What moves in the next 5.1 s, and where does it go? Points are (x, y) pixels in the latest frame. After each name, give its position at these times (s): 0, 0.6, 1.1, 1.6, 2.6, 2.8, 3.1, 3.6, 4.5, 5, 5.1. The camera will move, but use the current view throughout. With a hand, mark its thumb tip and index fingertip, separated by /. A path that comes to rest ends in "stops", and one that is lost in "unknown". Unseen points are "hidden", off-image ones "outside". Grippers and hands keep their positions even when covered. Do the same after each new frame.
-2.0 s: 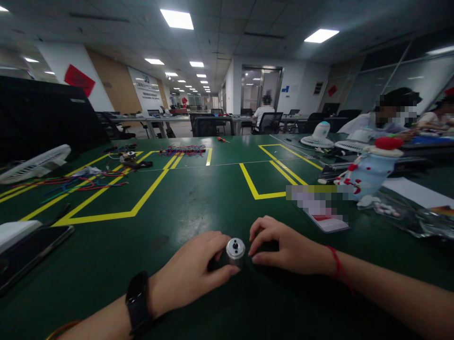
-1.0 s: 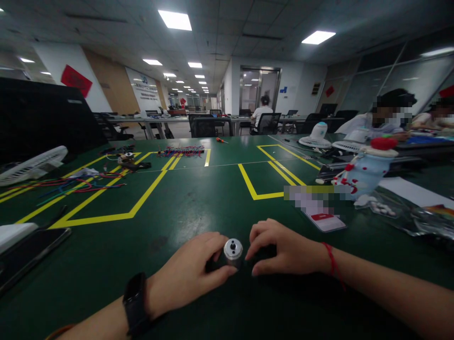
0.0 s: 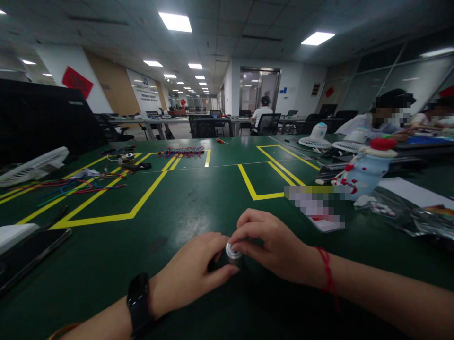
small dark metal gear: (232, 245) (235, 245) (235, 245) (234, 244) hidden hidden hidden (246, 258) (252, 260) (233, 242) (233, 242)
right hand: (234, 247)/(230, 247) (265, 199)/(262, 208) (252, 225)/(251, 227) (237, 245)/(234, 243) (259, 219)/(260, 221) (256, 248)/(253, 238) (252, 262)/(248, 261) (253, 260)/(245, 263) (256, 259)/(249, 240) (235, 245)/(231, 241) (233, 247)/(229, 243)

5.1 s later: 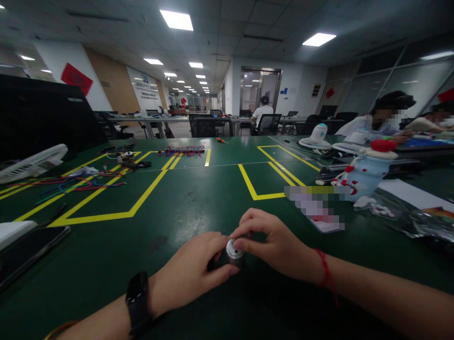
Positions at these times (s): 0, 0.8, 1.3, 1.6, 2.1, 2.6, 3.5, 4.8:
small dark metal gear: (233, 242) (235, 245) (235, 245) (235, 241) (250, 259) (250, 256) (234, 245) (233, 244)
right hand: (233, 247)/(229, 242) (260, 210)/(257, 214) (249, 232)/(244, 230) (238, 239)/(235, 238) (254, 266)/(246, 258) (266, 208)/(264, 212) (239, 248)/(234, 245) (237, 247)/(236, 243)

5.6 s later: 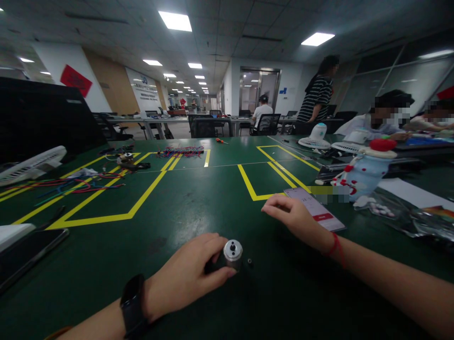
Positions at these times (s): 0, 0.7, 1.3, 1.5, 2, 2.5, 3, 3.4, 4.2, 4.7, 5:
small dark metal gear: (250, 261) (248, 262) (232, 248) (230, 248) (232, 248) (232, 248) (246, 248) (248, 262) (248, 262) (230, 246) (230, 248)
right hand: (263, 211)/(262, 215) (252, 264)/(249, 257) (237, 252)/(232, 250) (237, 250)/(228, 250) (271, 195)/(267, 201) (260, 210)/(257, 212) (248, 249)/(246, 246) (254, 250)/(247, 243) (253, 273)/(246, 257) (233, 249)/(228, 246) (236, 251)/(223, 248)

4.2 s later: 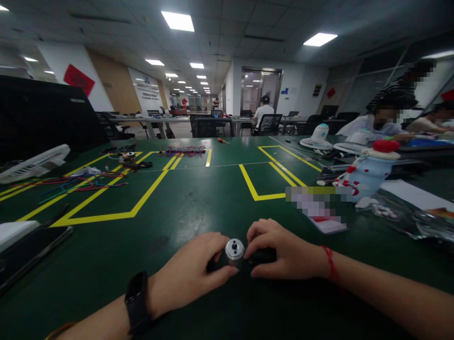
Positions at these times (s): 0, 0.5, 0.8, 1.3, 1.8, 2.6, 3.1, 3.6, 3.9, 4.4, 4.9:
small dark metal gear: (250, 262) (233, 245) (233, 247) (236, 246) (236, 246) (250, 259) (252, 259) (252, 259) (234, 244) stops
right hand: (255, 272)/(248, 256) (236, 248)/(231, 245) (239, 250)/(226, 247) (268, 203)/(260, 194) (267, 205)/(263, 203) (256, 265)/(250, 260) (269, 204)/(266, 208) (256, 268)/(249, 252) (238, 248)/(235, 242) (238, 250)/(232, 247) (272, 197)/(268, 199)

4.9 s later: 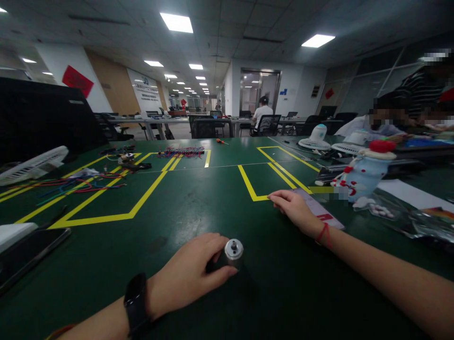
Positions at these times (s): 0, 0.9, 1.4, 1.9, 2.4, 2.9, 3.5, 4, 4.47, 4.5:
small dark metal gear: (234, 246) (242, 225) (250, 260) (250, 260) (242, 239) (232, 246) (234, 246) (234, 246) (242, 232) (243, 234)
right hand: (271, 197)/(267, 200) (245, 233)/(244, 236) (255, 240)/(251, 239) (258, 221)/(257, 224) (244, 247)/(241, 243) (236, 248)/(229, 241) (260, 210)/(257, 213) (246, 234)/(243, 226) (244, 236)/(244, 236) (246, 240)/(245, 240)

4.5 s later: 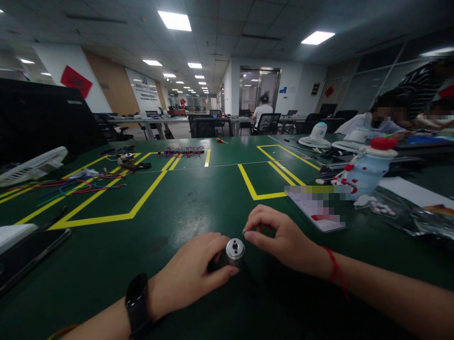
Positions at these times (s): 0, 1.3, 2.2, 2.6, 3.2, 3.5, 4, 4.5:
small dark metal gear: (244, 233) (236, 246) (236, 246) (236, 246) (235, 244) (246, 239) (252, 261) (252, 261)
right hand: (247, 239)/(246, 239) (245, 241)/(241, 236) (252, 237)/(241, 226) (261, 208)/(258, 213) (241, 245)/(237, 240) (250, 243)/(248, 241) (257, 237)/(254, 236) (257, 260)/(254, 249)

